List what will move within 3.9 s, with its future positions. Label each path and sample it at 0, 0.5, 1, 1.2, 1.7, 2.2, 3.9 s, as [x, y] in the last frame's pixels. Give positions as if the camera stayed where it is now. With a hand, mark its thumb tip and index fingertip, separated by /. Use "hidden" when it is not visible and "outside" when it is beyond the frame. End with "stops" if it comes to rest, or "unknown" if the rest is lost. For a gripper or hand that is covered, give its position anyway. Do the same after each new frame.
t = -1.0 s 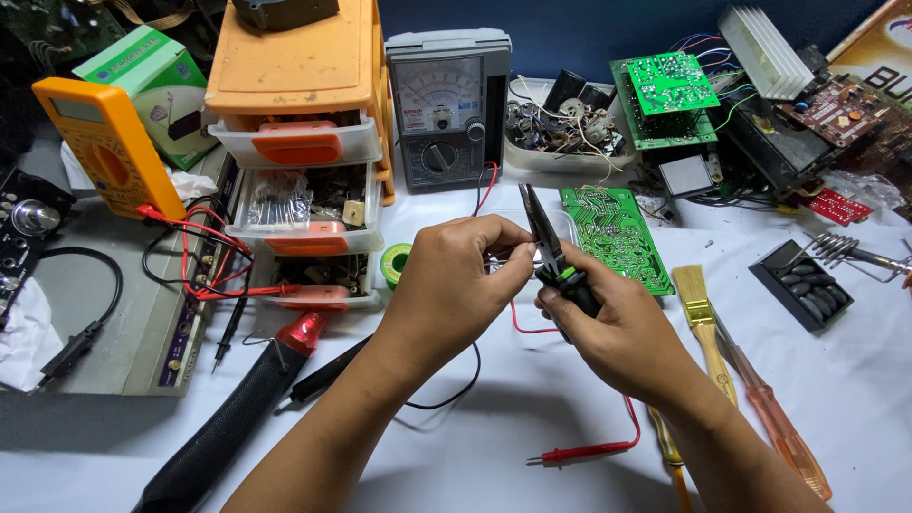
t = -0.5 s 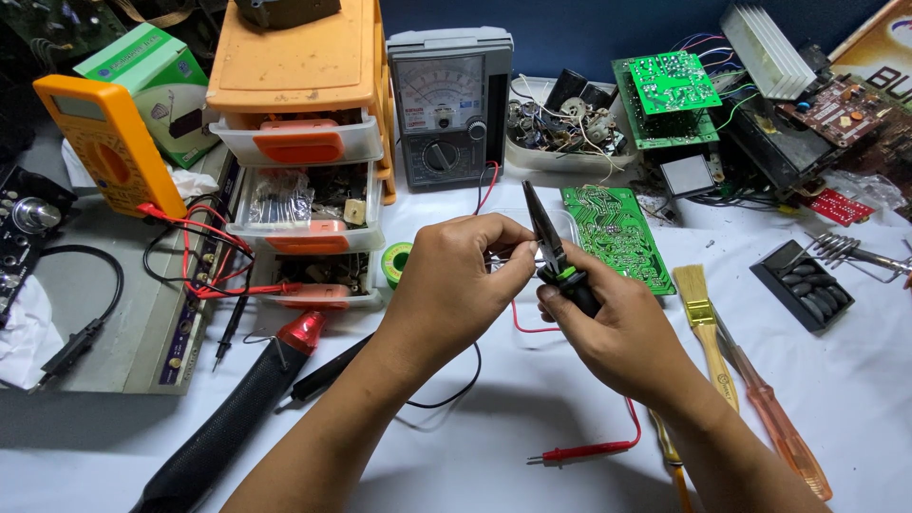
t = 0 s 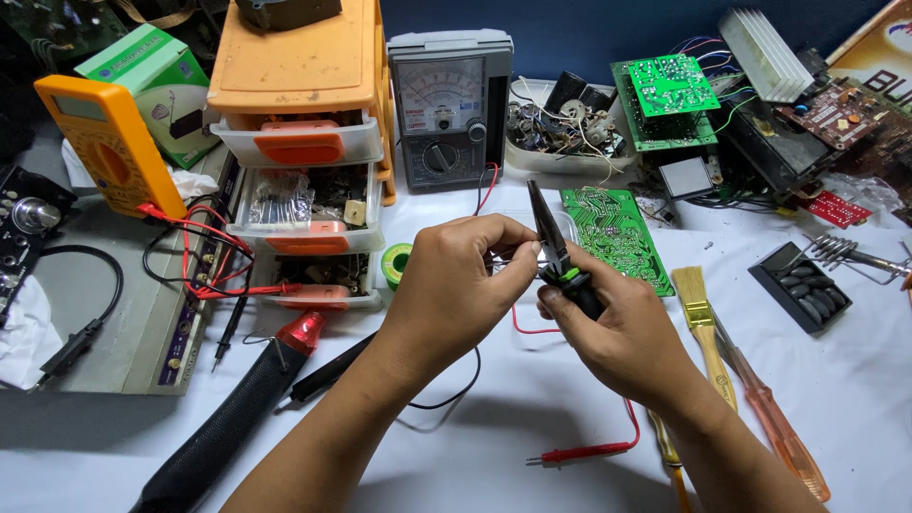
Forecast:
needle-nose pliers with green and black handles: [561, 265] [561, 264] [559, 268] [555, 270] [558, 270] [567, 275] [593, 380]
small circuit module with thin wires: [496, 262] [496, 261] [496, 263] [498, 264] hidden hidden [459, 368]
left hand: [529, 242]/[536, 242] [529, 240]/[535, 240] [530, 245]/[536, 245] [528, 246]/[534, 246] [498, 231]/[509, 229] [491, 299]/[511, 292] unknown
right hand: [553, 296]/[541, 250] [554, 296]/[542, 250] [524, 300]/[530, 278] [526, 297]/[527, 284] [542, 276]/[518, 257] [571, 243]/[551, 263] [736, 420]/[752, 434]

